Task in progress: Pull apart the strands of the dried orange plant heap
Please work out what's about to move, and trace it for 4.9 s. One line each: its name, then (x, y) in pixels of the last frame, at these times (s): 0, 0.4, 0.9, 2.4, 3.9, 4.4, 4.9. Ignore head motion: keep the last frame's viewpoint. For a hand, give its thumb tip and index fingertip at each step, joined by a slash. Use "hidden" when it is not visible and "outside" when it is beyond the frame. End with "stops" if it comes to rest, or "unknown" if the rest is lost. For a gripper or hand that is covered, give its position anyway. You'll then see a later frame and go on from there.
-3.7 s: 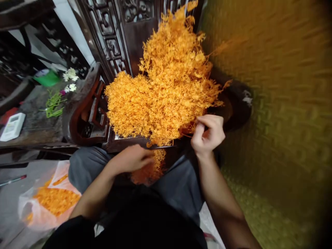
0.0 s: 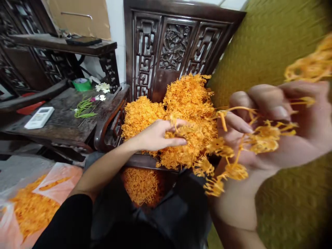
branched dried orange sprig: (252, 131) (184, 134) (146, 149) (160, 146) (155, 137) (162, 141) (153, 134)
left hand: (187, 144)/(189, 134) (135, 167)/(138, 177) (143, 133)/(140, 120) (156, 135)/(152, 135) (144, 118)/(135, 115) (154, 128)/(149, 123) (154, 123)/(143, 119)
right hand: (316, 80)/(292, 114) (195, 114)/(195, 122) (142, 137)/(141, 147) (176, 137)/(178, 134) (165, 142)/(173, 123) (173, 140)/(173, 139) (153, 145)/(155, 143)

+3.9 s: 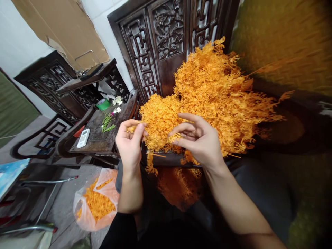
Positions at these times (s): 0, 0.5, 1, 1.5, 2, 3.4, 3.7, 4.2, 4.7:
branched dried orange sprig: (158, 138) (166, 141) (156, 135) (159, 134) (158, 137) (130, 127) (145, 152) (150, 150) (131, 130)
small tuft of orange florets: hidden hidden hidden hidden hidden (174, 166) (186, 138) (164, 144) (174, 150)
left hand: (142, 122)/(135, 122) (156, 130)/(150, 125) (154, 124)/(144, 123) (155, 124)/(145, 123) (157, 127)/(148, 126) (131, 123)/(122, 125) (120, 131)/(117, 128) (151, 136)/(143, 116) (133, 119)/(130, 119)
right hand: (170, 141)/(175, 119) (178, 138)/(175, 137) (159, 146)/(160, 144) (164, 140)/(166, 135) (167, 142)/(169, 138) (170, 164)/(168, 154) (181, 141)/(183, 133) (158, 145)/(157, 141) (171, 150)/(166, 145)

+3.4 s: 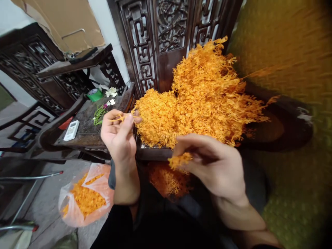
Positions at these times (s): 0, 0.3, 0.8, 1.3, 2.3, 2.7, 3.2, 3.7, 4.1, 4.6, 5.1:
branched dried orange sprig: (132, 119) (149, 146) (151, 145) (130, 123) (126, 131) (153, 144) (164, 138) (144, 128) (157, 135) (152, 131) (159, 136)
small tuft of orange florets: (179, 161) (192, 133) (167, 138) (178, 145) (207, 121) (160, 146) (173, 131) (182, 142) (172, 136) (177, 138) (168, 135)
left hand: (134, 115)/(123, 116) (122, 122)/(117, 119) (154, 129)/(144, 108) (133, 111)/(129, 112) (133, 112)/(128, 113) (151, 116)/(148, 116) (167, 144)/(167, 126) (152, 123)/(146, 113) (158, 128)/(160, 120) (159, 121)/(155, 123) (168, 124)/(161, 129)
right hand: (174, 159)/(175, 148) (185, 136)/(189, 128) (159, 140)/(159, 135) (173, 145)/(172, 139) (193, 126)/(198, 120) (154, 149)/(153, 143) (172, 127)/(176, 122) (175, 147)/(175, 139) (166, 139)/(166, 130) (174, 141)/(172, 136) (167, 137)/(164, 131)

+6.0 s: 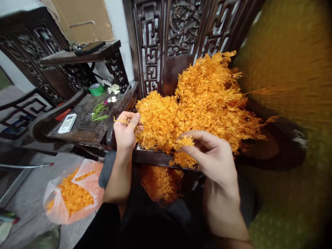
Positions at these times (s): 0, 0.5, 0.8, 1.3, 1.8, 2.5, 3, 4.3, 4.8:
branched dried orange sprig: (134, 126) (159, 138) (141, 128) (163, 143) (109, 133) (101, 136) (135, 132) (166, 138) (164, 133)
small tuft of orange florets: (185, 142) (170, 137) (188, 145) (181, 143) (165, 100) hidden hidden hidden hidden
left hand: (137, 110)/(134, 117) (162, 126)/(158, 130) (146, 114)/(142, 119) (165, 137)/(164, 141) (111, 119)/(110, 122) (104, 117)/(104, 121) (133, 115)/(130, 105) (161, 131)/(158, 129) (148, 117)/(146, 115)
right hand: (179, 146)/(181, 138) (164, 139)/(164, 136) (181, 146)/(182, 136) (175, 144)/(174, 139) (164, 99)/(161, 92) (151, 99)/(154, 95) (136, 146)/(135, 138) (170, 135)/(170, 132) (178, 129)/(178, 125)

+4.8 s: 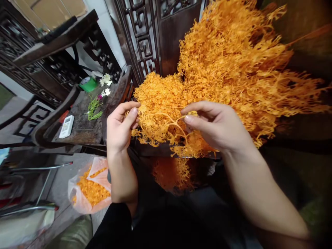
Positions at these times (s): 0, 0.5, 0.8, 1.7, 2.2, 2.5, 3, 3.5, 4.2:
branched dried orange sprig: (165, 126) (170, 143) (167, 146) (171, 148) (176, 154) (164, 140) (169, 166) (171, 139) (168, 137)
left hand: (141, 109)/(139, 106) (176, 132)/(175, 125) (175, 131)/(172, 132) (178, 133)/(175, 137) (178, 139)/(172, 148) (162, 124)/(159, 131) (177, 142)/(153, 137) (166, 125)/(163, 117) (159, 121)/(157, 115)
right hand: (182, 119)/(182, 112) (172, 125)/(171, 119) (174, 125)/(168, 119) (179, 124)/(172, 123) (199, 106)/(196, 107) (189, 114)/(178, 108) (205, 95)/(201, 102) (191, 108)/(184, 109) (181, 109)/(171, 118)

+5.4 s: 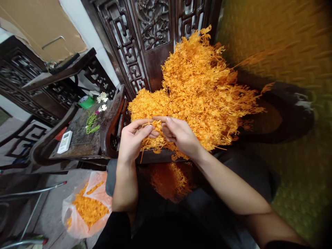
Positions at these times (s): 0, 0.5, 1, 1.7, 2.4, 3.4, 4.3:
branched dried orange sprig: (153, 135) (127, 139) (126, 138) (151, 152) (138, 141) (127, 130) (128, 124)
left hand: (153, 126)/(151, 122) (131, 121)/(128, 119) (116, 121)/(114, 119) (163, 141)/(150, 149) (147, 128)/(145, 132) (131, 117)/(131, 120) (124, 113)/(125, 118)
right hand: (161, 120)/(153, 124) (207, 93)/(208, 107) (156, 123)/(165, 133) (183, 103)/(177, 113) (170, 115)/(173, 115) (157, 135)/(158, 142) (160, 122)/(152, 121)

